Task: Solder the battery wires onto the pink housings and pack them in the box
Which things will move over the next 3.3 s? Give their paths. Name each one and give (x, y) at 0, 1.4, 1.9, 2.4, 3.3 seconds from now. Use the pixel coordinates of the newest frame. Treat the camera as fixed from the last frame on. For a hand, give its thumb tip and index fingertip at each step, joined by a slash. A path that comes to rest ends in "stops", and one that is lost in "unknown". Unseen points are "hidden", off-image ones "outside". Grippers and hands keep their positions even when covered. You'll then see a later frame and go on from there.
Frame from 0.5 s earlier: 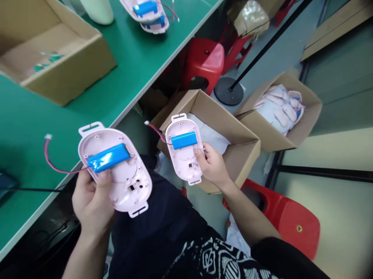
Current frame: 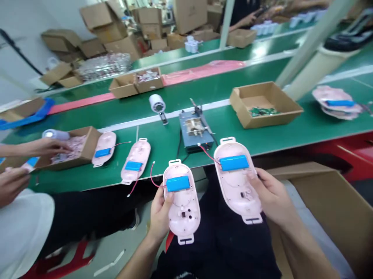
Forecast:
pink housing with blue battery: (181, 200) (160, 150) stops
pink housing with blue battery: (238, 180) (154, 190) (166, 189) (182, 189) (196, 199)
left hand: (174, 192)/(173, 182) (151, 197)/(148, 181) (162, 197)/(153, 181) (177, 195)/(167, 178) (191, 196)/(189, 181)
right hand: (247, 175)/(242, 173) (158, 213)/(160, 212) (189, 202)/(175, 201) (199, 205)/(198, 205) (205, 222)/(200, 217)

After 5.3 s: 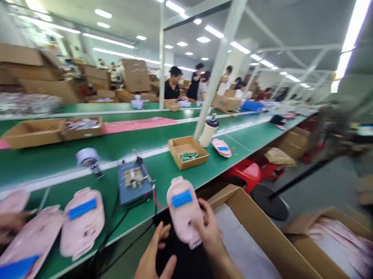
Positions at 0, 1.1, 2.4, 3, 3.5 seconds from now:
pink housing with blue battery: (185, 211) (167, 174) stops
left hand: (162, 250)/(157, 223) (87, 255)/(86, 241) (83, 237)/(86, 244) (83, 235)/(83, 241) (76, 236)/(83, 240)
right hand: (189, 217)/(194, 200) (167, 194)/(168, 189) (169, 221)/(166, 220) (170, 219)/(167, 218) (170, 217)/(168, 217)

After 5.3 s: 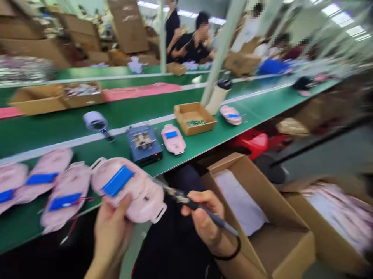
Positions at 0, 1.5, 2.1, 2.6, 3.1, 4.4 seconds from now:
pink housing with blue battery: (128, 188) (103, 211) (105, 210) (104, 210) (103, 201) (37, 189)
soldering iron: (198, 208) (181, 223) (182, 222) (183, 221) (204, 217) (221, 192)
left hand: (129, 194)/(120, 184) (127, 210)/(89, 205) (128, 208)/(88, 205) (127, 210)/(89, 207) (125, 196)/(97, 185) (27, 179)/(28, 178)
right hand: (192, 217)/(187, 204) (180, 223)/(180, 217) (181, 222)/(180, 217) (181, 222)/(181, 216) (210, 219)/(204, 211) (220, 194)/(223, 191)

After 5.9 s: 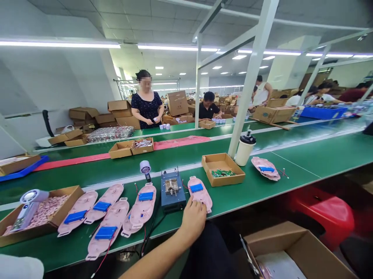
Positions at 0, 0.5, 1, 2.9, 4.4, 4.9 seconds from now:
pink housing with blue battery: (199, 194) (199, 197) (203, 208) (204, 204) stops

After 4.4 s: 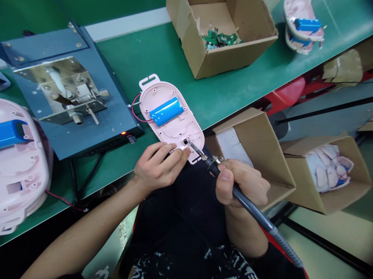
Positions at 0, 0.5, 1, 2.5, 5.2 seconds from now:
pink housing with blue battery: (171, 120) (171, 120) (171, 120) hidden (250, 156)
soldering iron: (233, 187) (232, 185) (233, 185) (89, 80) hidden
right hand: (223, 168)/(221, 184) (223, 169)/(221, 182) (223, 169)/(221, 182) (102, 78)/(52, 59) (247, 161)/(241, 162)

